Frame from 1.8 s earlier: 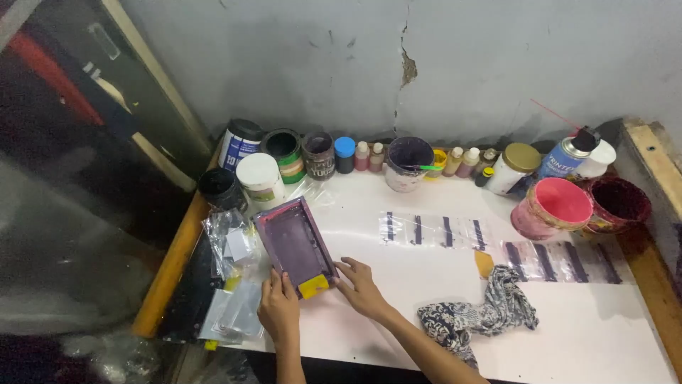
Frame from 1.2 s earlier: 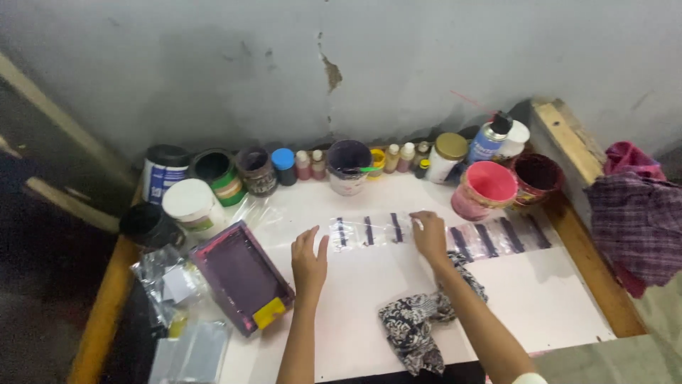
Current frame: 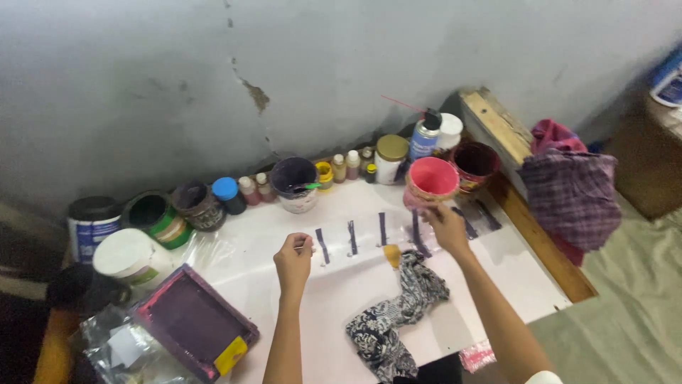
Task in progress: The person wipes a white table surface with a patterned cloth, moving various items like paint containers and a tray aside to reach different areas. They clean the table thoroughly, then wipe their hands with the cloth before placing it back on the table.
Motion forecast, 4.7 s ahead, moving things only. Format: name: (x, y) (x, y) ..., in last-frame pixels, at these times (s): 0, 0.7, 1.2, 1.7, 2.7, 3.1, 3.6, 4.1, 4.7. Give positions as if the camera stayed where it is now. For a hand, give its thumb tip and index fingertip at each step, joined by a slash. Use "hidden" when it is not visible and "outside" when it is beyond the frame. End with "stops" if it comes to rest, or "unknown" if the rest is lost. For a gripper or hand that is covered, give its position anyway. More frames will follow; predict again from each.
clear plastic strip with purple stripes: (369, 235) (450, 225) (449, 226) stops
black-and-white patterned cloth: (396, 313) (396, 313) (396, 313) (396, 313) (344, 313) (346, 316) (352, 322) (350, 319) (348, 329)
left hand: (310, 240)/(308, 238) (404, 227)/(398, 222) (406, 229)/(399, 223) (409, 231)/(399, 225) (316, 308)/(317, 292) (336, 291)/(325, 286) (326, 286)/(329, 282) (329, 288)/(331, 281) (312, 287)/(323, 282)
right hand: (425, 212)/(423, 206) (499, 195)/(500, 182) (497, 193)/(493, 191) (494, 195)/(493, 188) (382, 267)/(349, 259) (368, 281)/(335, 274) (382, 275)/(343, 272) (370, 282)/(335, 275) (357, 284)/(322, 300)

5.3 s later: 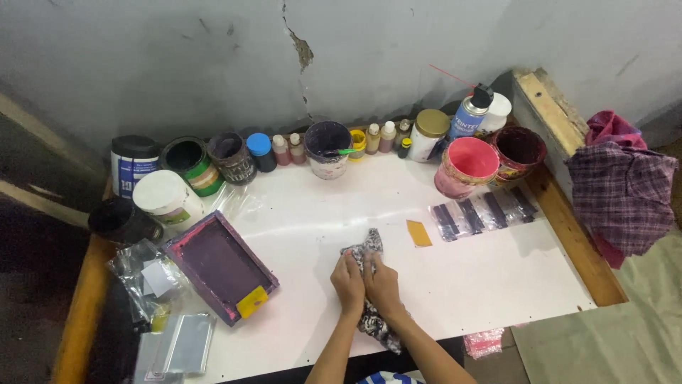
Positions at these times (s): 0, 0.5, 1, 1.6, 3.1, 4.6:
black-and-white patterned cloth: (369, 290) (371, 278) (370, 262) (372, 262) (365, 273) (365, 271)
left hand: (348, 257)/(352, 251) (351, 263)/(342, 253) (340, 265)/(340, 262) (337, 265)/(338, 263) (313, 269)/(309, 262) (329, 262)/(324, 251)
right hand: (365, 258)/(363, 254) (396, 251)/(397, 240) (360, 218)/(381, 204) (378, 246)/(373, 221) (312, 263)/(302, 242) (340, 263)/(346, 231)

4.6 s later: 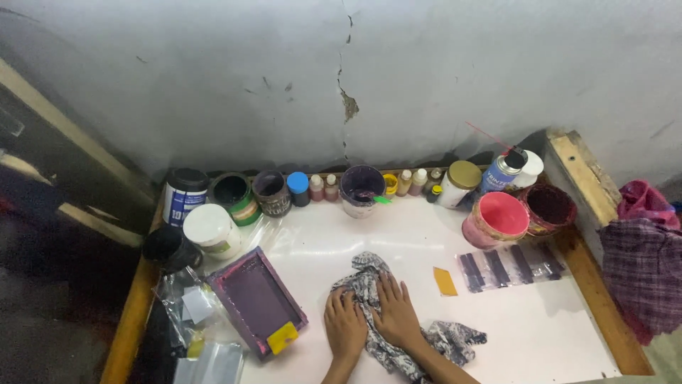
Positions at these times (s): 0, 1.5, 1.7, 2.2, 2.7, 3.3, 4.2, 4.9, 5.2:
black-and-white patterned cloth: (392, 320) (368, 295) (376, 299) (380, 324) (401, 341) (385, 293) (392, 304) (401, 331) (395, 311)
left hand: (356, 306)/(352, 294) (340, 307)/(340, 297) (343, 307)/(343, 297) (343, 307)/(345, 298) (342, 306)/(344, 296) (341, 306)/(343, 297) (342, 306)/(344, 298) (340, 306)/(335, 295) (336, 310)/(335, 299)
right hand: (368, 308)/(376, 278) (336, 263)/(333, 247) (363, 253)/(360, 243) (347, 320)/(339, 302) (374, 288)/(383, 267) (346, 245)/(347, 229) (350, 258)/(346, 264) (346, 320)/(340, 300) (345, 283)/(344, 264)

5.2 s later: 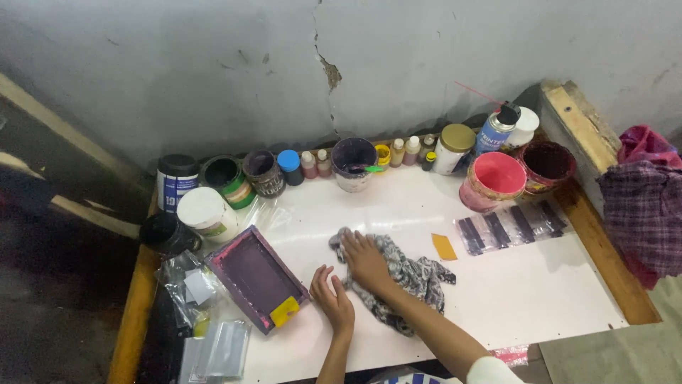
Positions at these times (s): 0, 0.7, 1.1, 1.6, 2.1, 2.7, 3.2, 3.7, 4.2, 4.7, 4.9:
black-and-white patterned cloth: (394, 277) (381, 287) (434, 313) (482, 333) (413, 346) (417, 328) (436, 322) (408, 316) (408, 308) (396, 320) (382, 314)
left hand: (333, 279)/(332, 269) (335, 279)/(336, 271) (343, 275)/(344, 271) (345, 276)/(345, 274) (340, 274)/(340, 272) (344, 278)/(342, 283) (301, 288)/(350, 262) (363, 278)/(384, 269) (369, 275)/(374, 271) (344, 266)/(354, 260) (343, 265)/(347, 256)
right hand: (342, 253)/(341, 236) (323, 281)/(313, 264) (391, 289)/(392, 268) (456, 309)/(454, 295) (356, 333)/(358, 306) (352, 312)/(346, 290) (403, 283)/(399, 273) (365, 260)/(355, 253) (394, 247)/(386, 233) (420, 261)/(360, 266) (434, 266)/(380, 261)

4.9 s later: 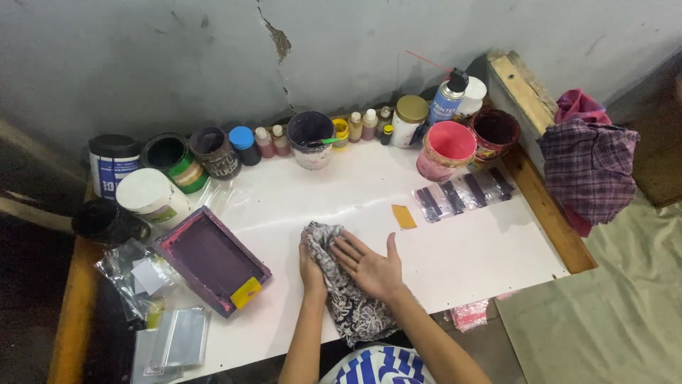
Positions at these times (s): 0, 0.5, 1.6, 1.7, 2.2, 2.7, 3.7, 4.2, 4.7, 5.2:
black-and-white patterned cloth: (347, 283) (356, 288) (340, 236) (336, 229) (342, 244) (326, 240) (324, 216) (327, 211) (289, 215) (295, 224)
left hand: (306, 238)/(310, 230) (314, 237)/(321, 234) (332, 257)/(325, 255) (332, 258)/(327, 245) (324, 254)/(316, 242) (313, 251)/(313, 249) (330, 249)/(317, 249) (331, 251)/(321, 252) (319, 245)/(313, 257) (322, 247)/(316, 260)
right hand: (395, 231)/(343, 231) (358, 234)/(327, 258) (359, 225)/(366, 207) (353, 209)/(360, 192) (358, 244)/(370, 221) (332, 230)/(324, 207) (332, 188)/(333, 175) (328, 179)/(334, 163) (289, 186)/(273, 171) (280, 199)/(278, 180)

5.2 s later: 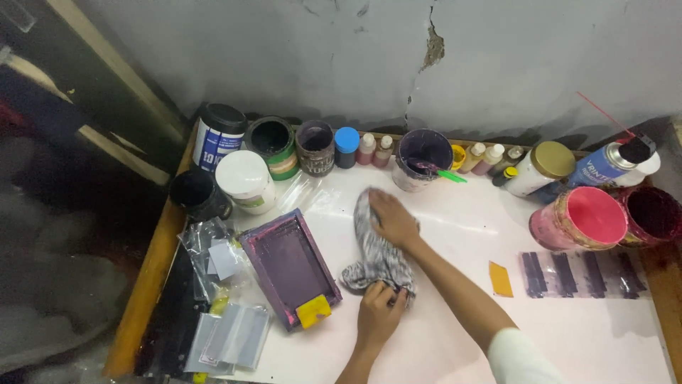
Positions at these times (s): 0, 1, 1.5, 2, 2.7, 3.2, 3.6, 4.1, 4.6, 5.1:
black-and-white patterned cloth: (377, 251) (420, 293) (468, 333) (460, 355) (429, 350) (428, 307) (422, 309) (445, 333) (463, 339) (581, 349)
left hand: (403, 291)/(392, 303) (415, 308)/(392, 303) (428, 328)/(421, 325) (428, 337)/(406, 332) (440, 354)/(429, 332) (440, 317)/(416, 292) (408, 282)/(411, 285) (410, 311)/(436, 314) (422, 303)/(419, 302) (425, 309)/(420, 310)
right hand: (367, 217)/(368, 192) (434, 302)/(442, 275) (497, 355)/(511, 307) (502, 381)/(507, 351) (425, 356)/(429, 346) (431, 342)/(422, 322) (415, 349)/(414, 312) (471, 339)/(462, 326) (439, 354)/(450, 331) (555, 335)/(589, 339)

